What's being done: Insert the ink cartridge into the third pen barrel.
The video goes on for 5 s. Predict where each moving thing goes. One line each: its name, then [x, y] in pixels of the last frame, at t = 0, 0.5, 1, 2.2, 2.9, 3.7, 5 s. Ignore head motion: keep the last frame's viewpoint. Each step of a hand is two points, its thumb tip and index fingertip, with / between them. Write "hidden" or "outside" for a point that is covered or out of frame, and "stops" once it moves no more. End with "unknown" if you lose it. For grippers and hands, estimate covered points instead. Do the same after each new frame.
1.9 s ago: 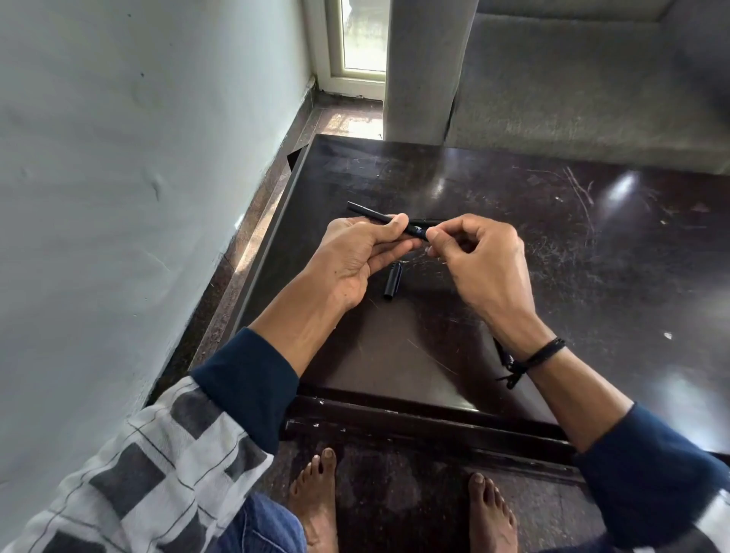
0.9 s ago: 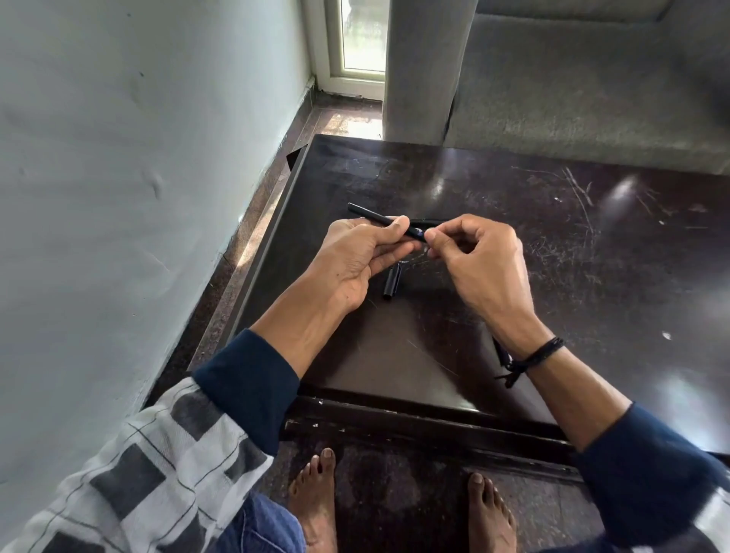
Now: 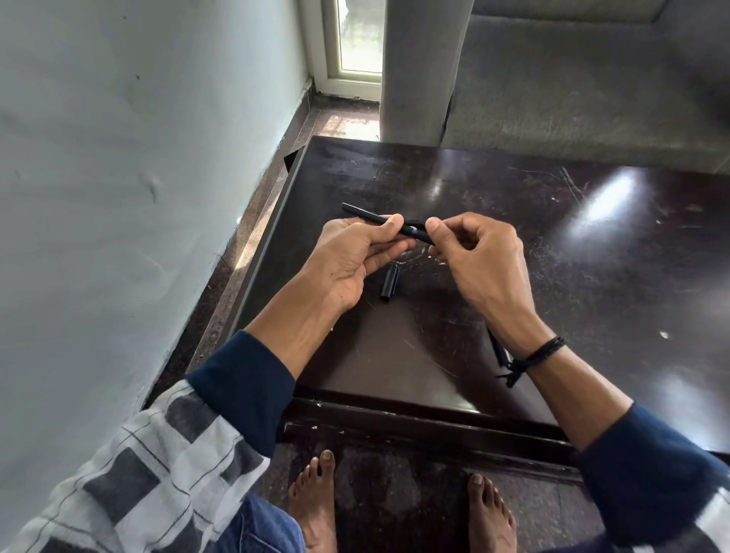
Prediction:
black pen barrel: [376, 218] [378, 219] [379, 219] [378, 219] [346, 207] [351, 210] [373, 211]
black and blue pen tip section: [424, 236] [422, 236] [420, 235] [433, 241] [469, 226] [418, 285] [426, 281]
blue ink cartridge: hidden hidden hidden hidden [398, 213] [402, 217] [430, 218]
left hand: [403, 224]/[402, 228] [404, 225]/[404, 228] [405, 227]/[405, 230] [404, 227]/[403, 230] [371, 207]/[374, 207] [376, 210]/[377, 210] [399, 212]/[402, 208]
right hand: [431, 218]/[429, 235] [425, 222]/[431, 229] [423, 224]/[428, 232] [417, 243]/[426, 234] [457, 228]/[453, 214] [417, 287]/[408, 276] [439, 224]/[430, 220]

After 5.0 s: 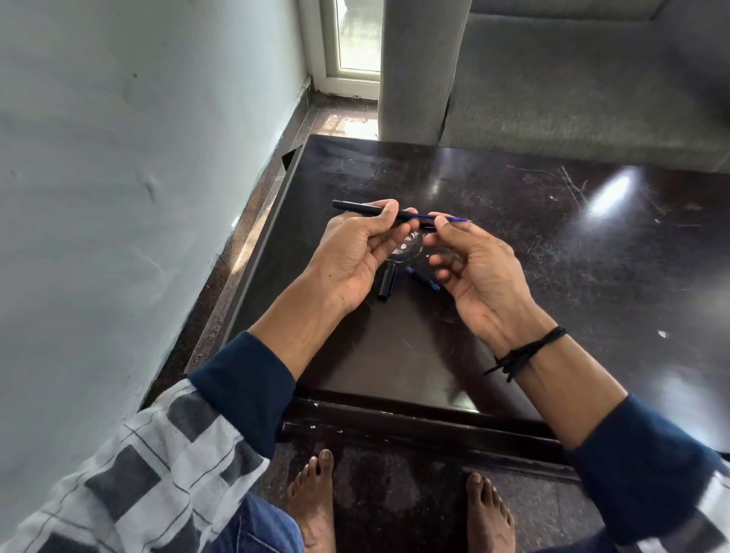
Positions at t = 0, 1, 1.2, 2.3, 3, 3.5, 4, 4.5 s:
black pen barrel: [371, 210] [371, 211] [373, 212] [380, 215] [391, 219] [379, 213] stops
blue ink cartridge: [428, 217] [465, 212] [469, 210] [468, 206] [458, 209] [452, 214] [468, 209] [520, 278]
left hand: [397, 210]/[399, 207] [397, 210]/[401, 207] [399, 213]/[402, 209] [404, 217]/[412, 214] [416, 222]/[422, 220] [406, 215]/[409, 213] [400, 213]/[403, 215] [400, 213]/[401, 216]
right hand: [436, 222]/[427, 219] [467, 207]/[470, 215] [471, 205]/[472, 214] [454, 210]/[452, 216] [453, 211]/[448, 215] [446, 221]/[444, 220] [468, 229]/[470, 228] [518, 294]/[520, 291]

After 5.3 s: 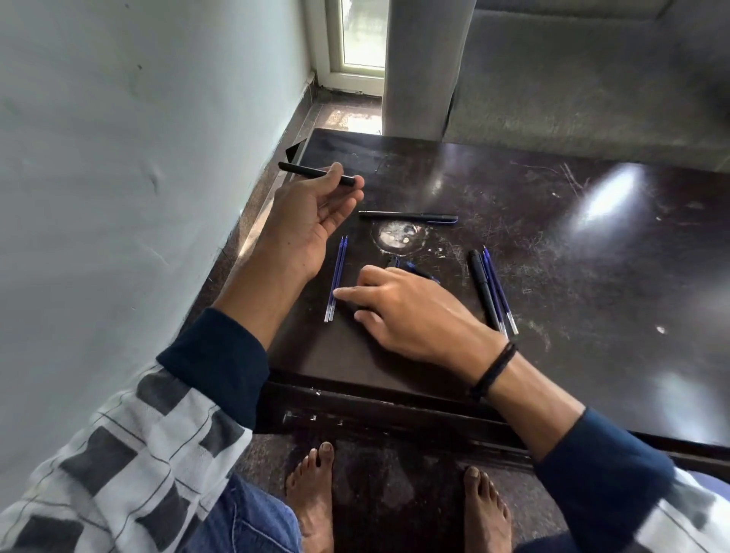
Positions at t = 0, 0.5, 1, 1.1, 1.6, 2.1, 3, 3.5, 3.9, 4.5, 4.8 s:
black pen barrel: [317, 173] [330, 175] [334, 161] [338, 152] [373, 180] [376, 180] [375, 194] [361, 188] [344, 184] [350, 187] [353, 188]
black and blue pen tip section: [421, 271] [421, 271] [421, 271] [421, 271] [421, 271] [421, 271] [421, 271] [421, 271] [415, 268] [436, 233] [435, 233]
blue ink cartridge: [339, 279] [370, 282] [356, 281] [391, 232] [422, 221] [419, 220] [427, 223] [410, 217] [395, 209] [399, 213] [401, 215]
left hand: [343, 170]/[347, 176] [357, 173]/[358, 178] [359, 161]/[361, 162] [363, 155]/[364, 152] [398, 188]/[399, 185] [399, 189]/[400, 189] [397, 201]/[397, 201] [387, 192]/[387, 194] [370, 187]/[369, 188] [375, 190]/[374, 191] [378, 192]/[376, 194]
right hand: [354, 308]/[328, 287] [373, 294]/[353, 285] [361, 279]/[350, 276] [380, 234]/[374, 230] [427, 222]/[421, 213] [423, 220]/[421, 214] [417, 224]/[428, 218] [431, 224]/[423, 220] [422, 265]/[425, 255] [439, 238]/[430, 226] [434, 236]/[428, 227]

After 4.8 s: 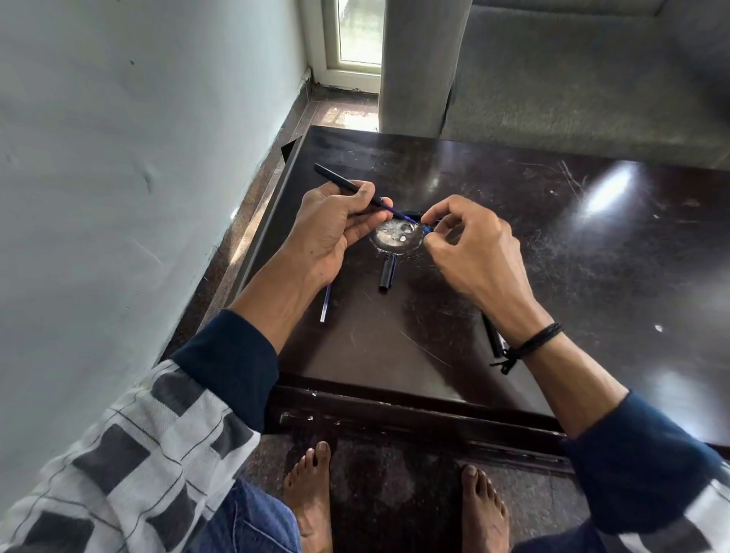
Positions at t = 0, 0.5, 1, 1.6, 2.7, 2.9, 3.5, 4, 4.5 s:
black pen barrel: [349, 186] [359, 190] [366, 194] [372, 196] stops
black and blue pen tip section: [432, 231] [427, 233] [427, 223] [427, 224] [429, 224] [429, 223] [423, 222] stops
left hand: [374, 190]/[373, 192] [383, 196]/[382, 196] [391, 200]/[390, 201] [398, 206]/[398, 206] stops
right hand: [431, 235]/[425, 226] [427, 238]/[419, 223] [422, 228]/[419, 216] [419, 228]/[420, 218] [421, 229]/[419, 217] [421, 225]/[415, 214] [425, 223]/[422, 221] [418, 222]/[421, 222] [420, 216]/[422, 224]

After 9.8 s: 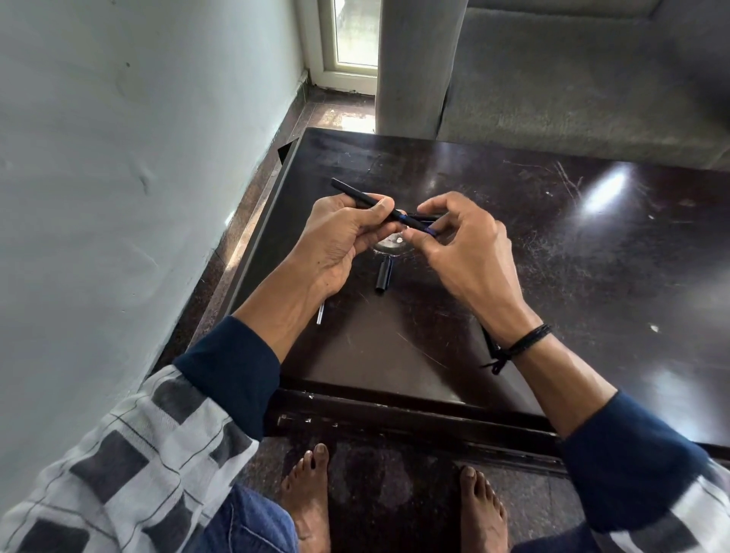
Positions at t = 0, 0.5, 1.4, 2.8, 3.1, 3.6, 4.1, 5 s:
right hand: [405, 228]/[419, 215] [405, 228]/[419, 221] [412, 225]/[416, 226] [404, 228]/[422, 225] [413, 218]/[418, 232] stops

